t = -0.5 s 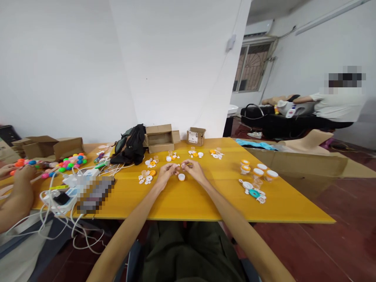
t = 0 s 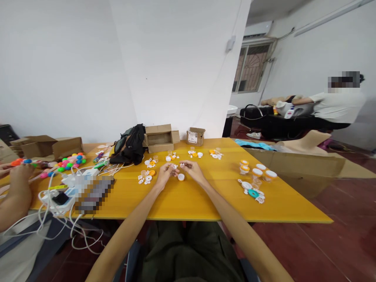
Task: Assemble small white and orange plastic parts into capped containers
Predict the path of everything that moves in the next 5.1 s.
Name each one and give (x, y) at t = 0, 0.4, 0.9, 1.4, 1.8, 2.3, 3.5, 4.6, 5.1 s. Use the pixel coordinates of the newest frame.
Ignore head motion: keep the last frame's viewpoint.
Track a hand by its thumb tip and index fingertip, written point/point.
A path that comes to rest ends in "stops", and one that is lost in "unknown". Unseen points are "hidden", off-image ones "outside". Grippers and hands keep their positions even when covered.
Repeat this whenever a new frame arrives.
left hand: (176, 164)/(174, 168) (176, 165)/(174, 168) (179, 167)/(177, 168) (180, 169)/(178, 168) (180, 169)/(178, 167) (180, 169)/(182, 164) (179, 168)/(177, 168) (184, 181)/(181, 176) (185, 181)/(181, 178)
right hand: (180, 167)/(178, 165) (179, 168)/(178, 168) (180, 167)/(177, 169) (179, 168)/(177, 170) (178, 169)/(174, 169) (179, 169)/(176, 167) (177, 167)/(176, 167) (180, 174)/(176, 177) (179, 174)/(178, 177)

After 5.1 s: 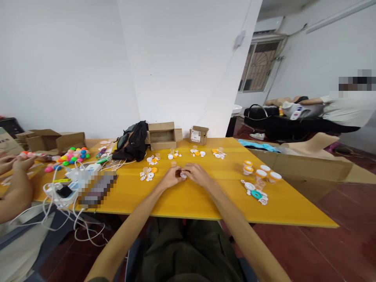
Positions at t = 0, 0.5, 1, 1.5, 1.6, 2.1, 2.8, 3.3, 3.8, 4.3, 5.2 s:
clear container with white and orange lid: (183, 175) (183, 175) (183, 174) (181, 167) (181, 167) (184, 168) stops
left hand: (187, 179)/(183, 176) (186, 179)/(183, 176) (186, 179)/(184, 176) (185, 170)/(181, 166) stops
right hand: (181, 172)/(180, 175) (181, 172)/(180, 174) (179, 171)/(182, 173) (181, 167)/(180, 168) (181, 167)/(180, 167) (182, 163)/(182, 171) stops

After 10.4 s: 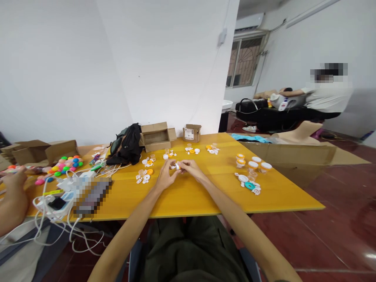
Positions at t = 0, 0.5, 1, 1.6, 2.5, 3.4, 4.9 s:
left hand: (178, 170)/(177, 163) (179, 171)/(179, 167) (179, 170)/(179, 165) (172, 167)/(171, 157) (175, 165)/(172, 162) (175, 165)/(172, 165) (179, 172)/(176, 167)
right hand: (177, 163)/(177, 169) (176, 163)/(178, 172) (175, 164)/(178, 171) (179, 160)/(181, 163) (176, 169)/(178, 164) (176, 170)/(176, 164) (176, 168)/(174, 166)

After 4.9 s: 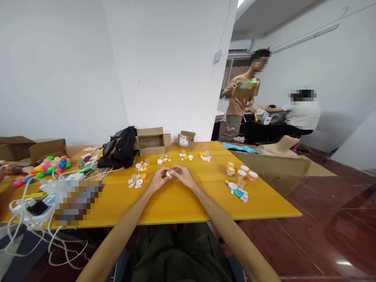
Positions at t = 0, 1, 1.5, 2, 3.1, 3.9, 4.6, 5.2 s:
right hand: (170, 174)/(169, 172) (170, 171)/(170, 173) (171, 170)/(173, 176) (170, 172)/(172, 175) (170, 171)/(172, 179) (171, 172)/(173, 180) (170, 177)/(172, 175) (170, 176)/(172, 176)

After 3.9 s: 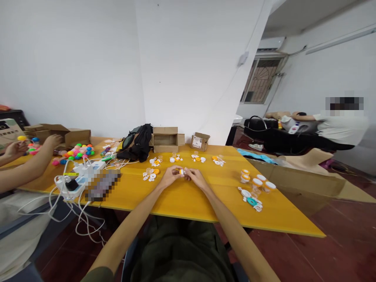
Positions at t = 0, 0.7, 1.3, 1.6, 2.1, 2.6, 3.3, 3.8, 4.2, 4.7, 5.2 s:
clear container with white and orange lid: (182, 172) (183, 173) (183, 173) (183, 174) (184, 173) (183, 172) (254, 158) (270, 189) (269, 189) stops
bunch of white, clear and teal plastic parts: (251, 200) (251, 200) (251, 200) (251, 200) (251, 200) (251, 200) (251, 200) (251, 200) (249, 197) (244, 192) (219, 185)
right hand: (183, 170)/(184, 178) (182, 175)/(184, 173) (183, 173)/(184, 174) (182, 173)/(183, 174) (182, 172)/(183, 175) (182, 171)/(181, 170) (242, 155)/(244, 156) (263, 187)/(266, 188) (249, 186)/(251, 182) (234, 188)/(234, 186) (211, 182)/(213, 183)

